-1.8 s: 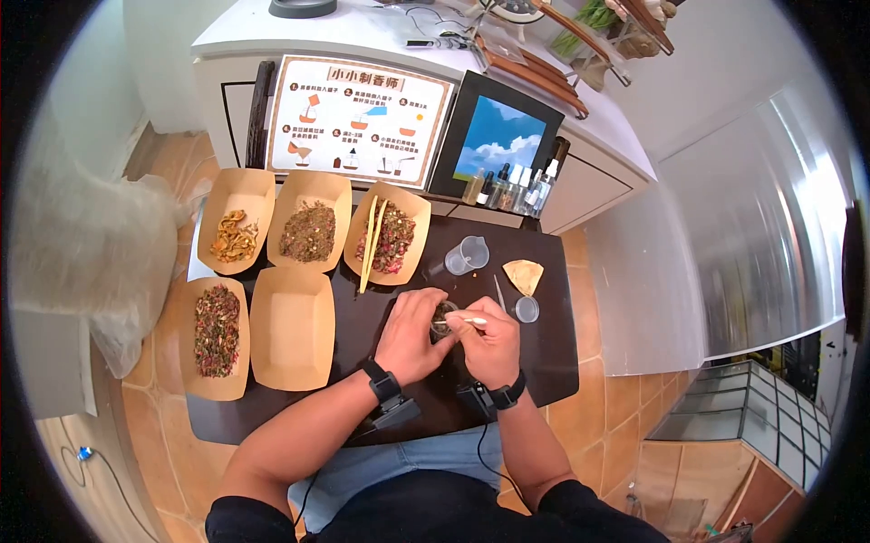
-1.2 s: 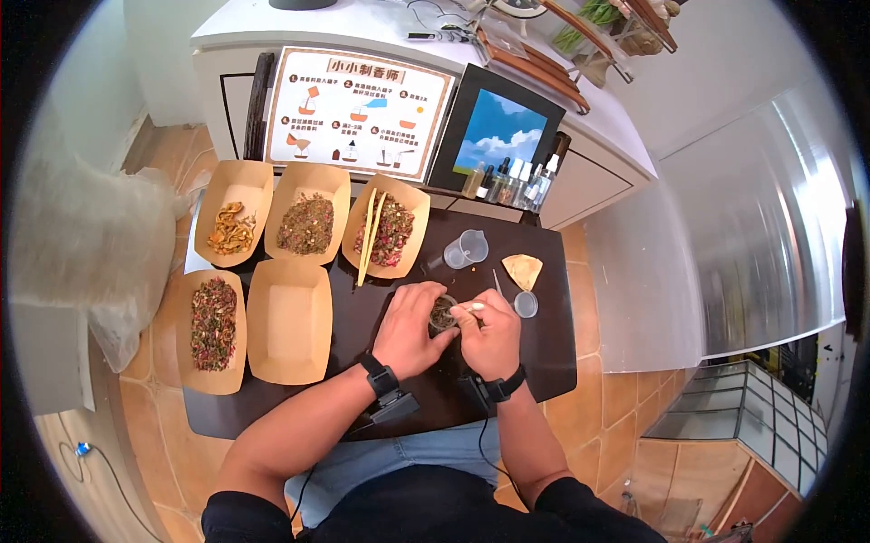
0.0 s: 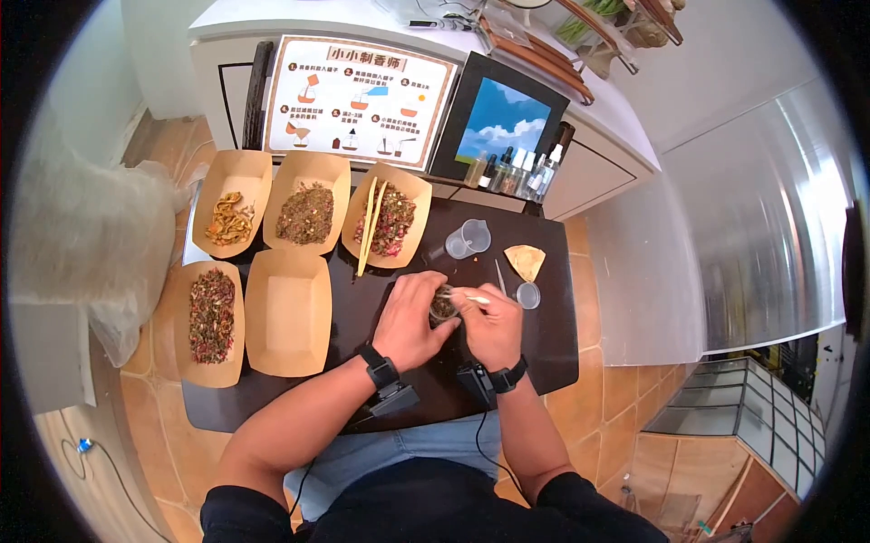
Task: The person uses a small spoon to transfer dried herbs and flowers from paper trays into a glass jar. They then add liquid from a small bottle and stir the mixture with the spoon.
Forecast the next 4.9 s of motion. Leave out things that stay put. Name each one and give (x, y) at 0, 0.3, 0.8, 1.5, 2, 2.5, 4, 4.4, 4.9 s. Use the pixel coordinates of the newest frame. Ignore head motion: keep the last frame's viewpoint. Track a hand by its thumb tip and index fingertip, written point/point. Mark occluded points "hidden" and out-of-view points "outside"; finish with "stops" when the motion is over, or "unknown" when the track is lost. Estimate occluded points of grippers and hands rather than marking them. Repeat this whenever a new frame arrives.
small white plastic spoon: (468, 297) (464, 303) (470, 299) (467, 306) (460, 300) (463, 299) (485, 285) (501, 284) (512, 283)
left hand: (451, 320)/(444, 278) (450, 320)/(443, 278) (451, 320)/(444, 277) (450, 318)/(444, 278) (449, 319)/(443, 278) (452, 318)/(444, 278) (457, 324)/(442, 263) (466, 336)/(444, 270) (450, 300)/(446, 267)
right hand: (454, 298)/(453, 292) (457, 299)/(454, 295) (458, 301)/(456, 298) (458, 304)/(456, 303) (456, 297)/(455, 292) (460, 297)/(462, 289) (482, 285)/(482, 280) (494, 287)/(494, 277) (504, 291)/(505, 278)

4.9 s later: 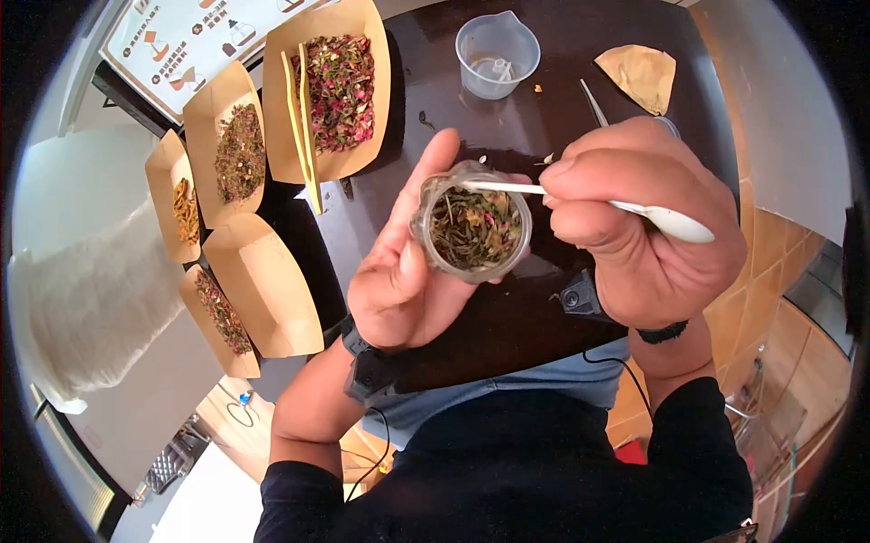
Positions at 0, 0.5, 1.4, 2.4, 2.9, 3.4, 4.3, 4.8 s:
small white plastic spoon: (578, 198) (521, 229) (517, 235) (555, 207) (552, 217) (554, 226) (532, 238) (540, 242)
left hand: (412, 262)/(451, 136) (389, 225)/(453, 141) (398, 237)/(448, 141) (401, 229)/(443, 142) (397, 223)/(443, 141) (395, 225)/(439, 140) (393, 230)/(442, 138) (394, 233)/(443, 137)
right hand: (542, 241)/(555, 173) (488, 273)/(493, 211) (490, 298)/(484, 235) (510, 250)/(518, 190) (509, 284)/(519, 216) (502, 284)/(522, 222) (502, 295)/(496, 240) (537, 299)/(523, 234)

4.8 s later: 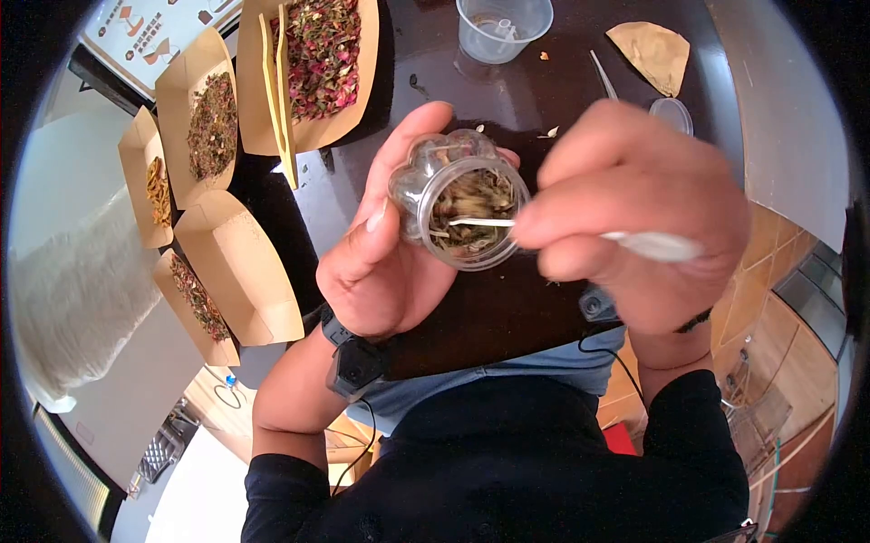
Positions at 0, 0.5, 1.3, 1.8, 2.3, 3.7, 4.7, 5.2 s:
small white plastic spoon: (564, 229) (571, 204) (540, 227) (559, 197) (583, 193) (590, 209) (582, 169) (577, 220)
right hand: (563, 306)/(539, 217) (530, 275)/(531, 194) (506, 286)/(491, 221) (545, 254)/(520, 204) (548, 268)/(542, 206) (531, 293)/(536, 197) (587, 182)/(541, 172) (545, 260)/(530, 204)

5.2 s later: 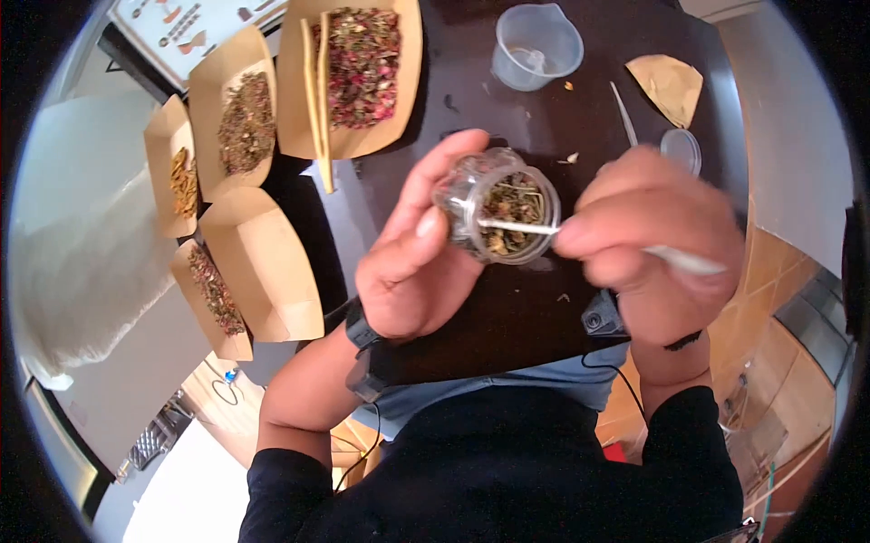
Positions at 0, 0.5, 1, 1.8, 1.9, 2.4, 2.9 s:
small white plastic spoon: (598, 240) (589, 218) (587, 220) (587, 202) (555, 216) (614, 233) (590, 218)
left hand: (428, 219)/(473, 130) (422, 207)/(475, 130) (422, 207)/(474, 133) (415, 203)/(475, 132) (416, 203)/(474, 132) (425, 206)/(477, 133) (426, 206)/(475, 129)
right hand: (573, 272)/(559, 225) (536, 246)/(548, 210) (532, 234)/(547, 203) (536, 222)/(535, 186) (535, 220)/(533, 185) (550, 235)/(559, 207) (533, 219)/(544, 188)

